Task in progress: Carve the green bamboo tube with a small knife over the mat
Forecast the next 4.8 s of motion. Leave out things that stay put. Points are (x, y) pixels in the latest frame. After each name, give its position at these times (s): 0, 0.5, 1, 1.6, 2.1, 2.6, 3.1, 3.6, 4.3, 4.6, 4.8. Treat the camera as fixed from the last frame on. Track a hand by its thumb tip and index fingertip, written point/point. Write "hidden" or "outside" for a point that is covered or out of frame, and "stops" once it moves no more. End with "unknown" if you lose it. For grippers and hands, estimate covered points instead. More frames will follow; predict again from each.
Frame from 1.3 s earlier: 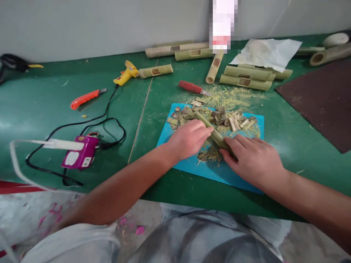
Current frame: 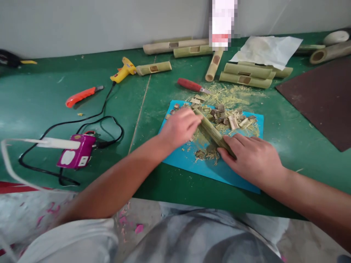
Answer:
left hand: (203, 123)/(205, 123) (199, 119)/(202, 117) (192, 114)/(195, 114) (200, 121)/(201, 123) (203, 123)/(204, 125) (201, 123)/(202, 123) (198, 122)/(199, 123) (199, 121)/(199, 124) stops

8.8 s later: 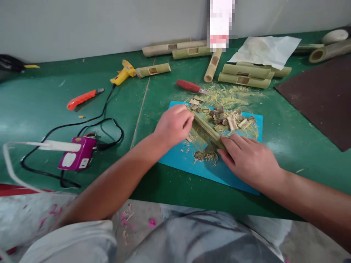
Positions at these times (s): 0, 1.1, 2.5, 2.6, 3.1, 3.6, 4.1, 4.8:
left hand: (197, 123)/(196, 127) (205, 131)/(201, 137) (202, 128)/(198, 135) (199, 123)/(196, 131) (201, 127)/(199, 132) (203, 127)/(201, 132) (202, 126)/(204, 126) (199, 122)/(199, 125)

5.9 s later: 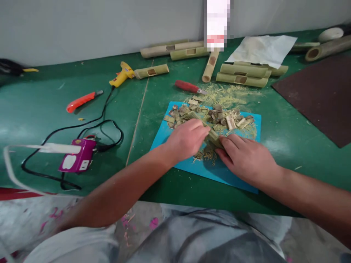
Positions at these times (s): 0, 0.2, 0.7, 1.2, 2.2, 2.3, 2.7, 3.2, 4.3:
left hand: (202, 124)/(202, 128) (199, 121)/(198, 123) (194, 119)/(195, 120) (196, 118)/(198, 120) (188, 116)/(191, 117) (189, 116)/(191, 117) (188, 114)/(191, 114) (189, 116)/(191, 115) (196, 121)/(198, 121)
right hand: (218, 146)/(221, 142) (219, 147)/(221, 141) (219, 147)/(221, 142) (219, 147)/(221, 143) (220, 149)/(222, 149) (220, 148)/(222, 147) (219, 144)/(222, 132) (221, 144)/(222, 139) (221, 144)/(223, 140)

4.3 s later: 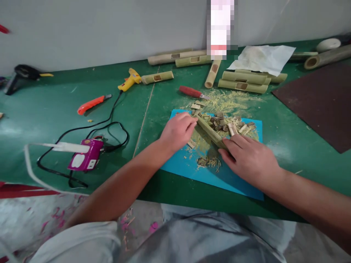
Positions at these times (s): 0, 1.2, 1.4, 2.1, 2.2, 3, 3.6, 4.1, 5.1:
green bamboo tube: (214, 137) (217, 143) (213, 142) (213, 142) (213, 142) (214, 137) stops
small knife blade: hidden (207, 125) (218, 134) (217, 142) (216, 141) (196, 119) (200, 119) (201, 122) hidden
left hand: (199, 126)/(201, 126) (205, 126)/(204, 126) (215, 137)/(212, 138) (219, 145)/(220, 143) (217, 143)/(218, 141) (193, 122)/(196, 119) (197, 121)/(199, 118) (199, 124)/(204, 121) (202, 123)/(203, 124)
right hand: (222, 148)/(225, 144) (222, 147)/(223, 136) (222, 144)/(221, 136) (223, 143)/(222, 145) (222, 144)/(222, 143) (224, 150)/(226, 146) (226, 146)/(223, 138) stops

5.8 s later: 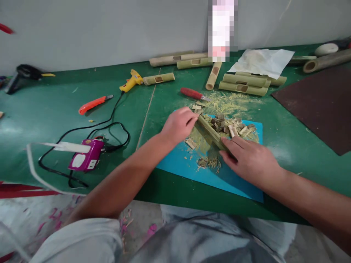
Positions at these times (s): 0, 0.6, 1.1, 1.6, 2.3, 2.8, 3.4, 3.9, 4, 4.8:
left hand: (201, 123)/(201, 126) (200, 125)/(202, 126) (208, 130)/(207, 133) (205, 129)/(205, 131) (208, 132)/(207, 135) (206, 130)/(205, 132) (203, 127)/(206, 127) (204, 128)/(203, 131) (204, 129)/(204, 131) (200, 122)/(203, 120)

